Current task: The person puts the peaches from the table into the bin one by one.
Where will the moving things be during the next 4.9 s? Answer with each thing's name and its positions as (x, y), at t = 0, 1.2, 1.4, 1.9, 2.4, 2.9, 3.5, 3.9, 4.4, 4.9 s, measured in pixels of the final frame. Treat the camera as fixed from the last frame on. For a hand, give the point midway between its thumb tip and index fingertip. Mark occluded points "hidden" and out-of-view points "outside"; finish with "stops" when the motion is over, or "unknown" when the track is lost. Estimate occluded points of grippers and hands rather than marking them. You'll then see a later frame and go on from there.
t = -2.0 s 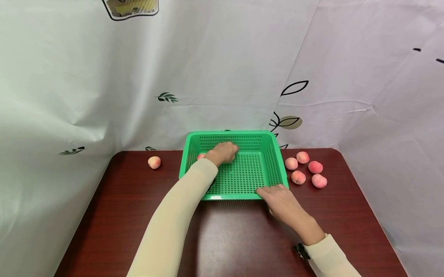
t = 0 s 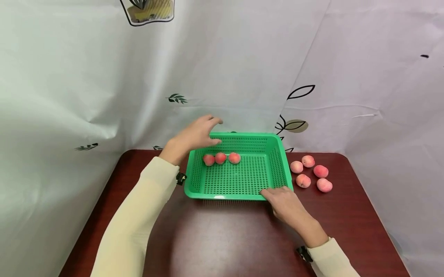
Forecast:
yellow and pink peach: hidden hidden hidden (163, 160) (165, 162) (166, 161) (165, 153) (171, 146) (183, 143) (203, 134)
left hand: (219, 133) (162, 148) (161, 152) (161, 158) (165, 162) (163, 163) (164, 154) (170, 148) (183, 143) (203, 135)

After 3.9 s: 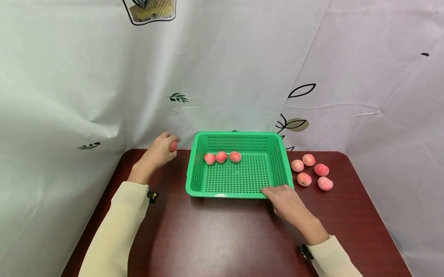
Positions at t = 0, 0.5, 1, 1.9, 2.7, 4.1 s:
yellow and pink peach: (173, 145) (185, 141) (204, 133) (236, 130) hidden hidden
left hand: (172, 147) (185, 142) (204, 134) (238, 131) (253, 150) (253, 159)

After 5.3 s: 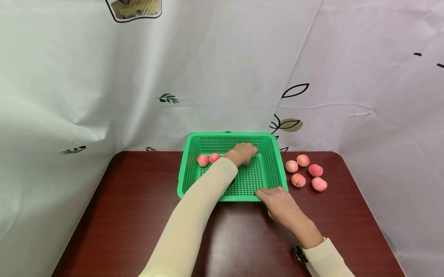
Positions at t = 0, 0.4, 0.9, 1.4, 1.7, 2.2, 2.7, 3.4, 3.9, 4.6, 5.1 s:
left hand: (250, 157) (255, 148) (245, 150) (221, 162) (211, 179) (205, 198) (203, 204) (198, 202) stops
right hand: (262, 200) (263, 200) (264, 201) (264, 201) (264, 201) (264, 201) (255, 200) (266, 195) (297, 175) (317, 170) (308, 178)

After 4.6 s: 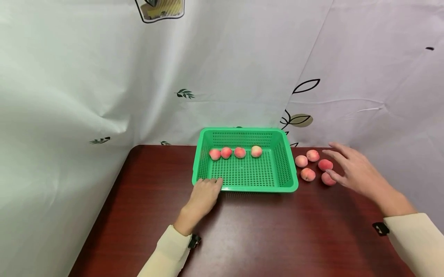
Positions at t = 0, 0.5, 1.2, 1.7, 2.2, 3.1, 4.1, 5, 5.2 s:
orange-pink peach: (308, 175) (308, 175) (306, 176) (305, 176) (305, 177) (310, 161) (271, 141) (228, 151) (221, 156)
right hand: (327, 163) (318, 172) (306, 178) (303, 179) (300, 179) (307, 164) (267, 144) (222, 154) (214, 159)

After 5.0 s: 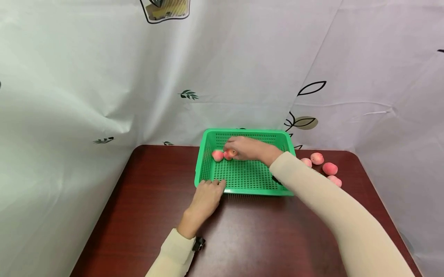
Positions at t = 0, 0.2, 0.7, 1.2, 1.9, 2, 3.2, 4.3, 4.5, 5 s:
orange-pink peach: (232, 153) (224, 157) (218, 164) (218, 167) (217, 168) (217, 168) (219, 170) stops
right hand: (225, 156) (217, 161) (212, 168) (211, 170) (209, 171) (209, 171) (214, 173) (218, 158) (225, 149) (251, 138)

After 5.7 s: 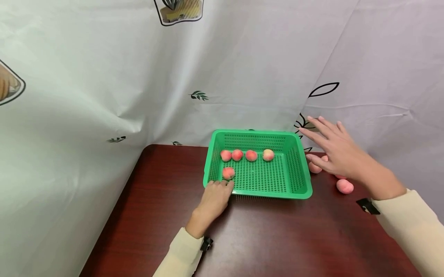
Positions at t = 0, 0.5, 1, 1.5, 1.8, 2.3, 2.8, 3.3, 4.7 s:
pale pink peach: (345, 186) (345, 186) (345, 186) (345, 186) (345, 186) (343, 188) (343, 188) (342, 188) (334, 163)
right hand: (304, 143) (327, 155) (333, 173) (333, 185) (333, 186) (331, 188) (329, 189) (332, 190) (327, 166)

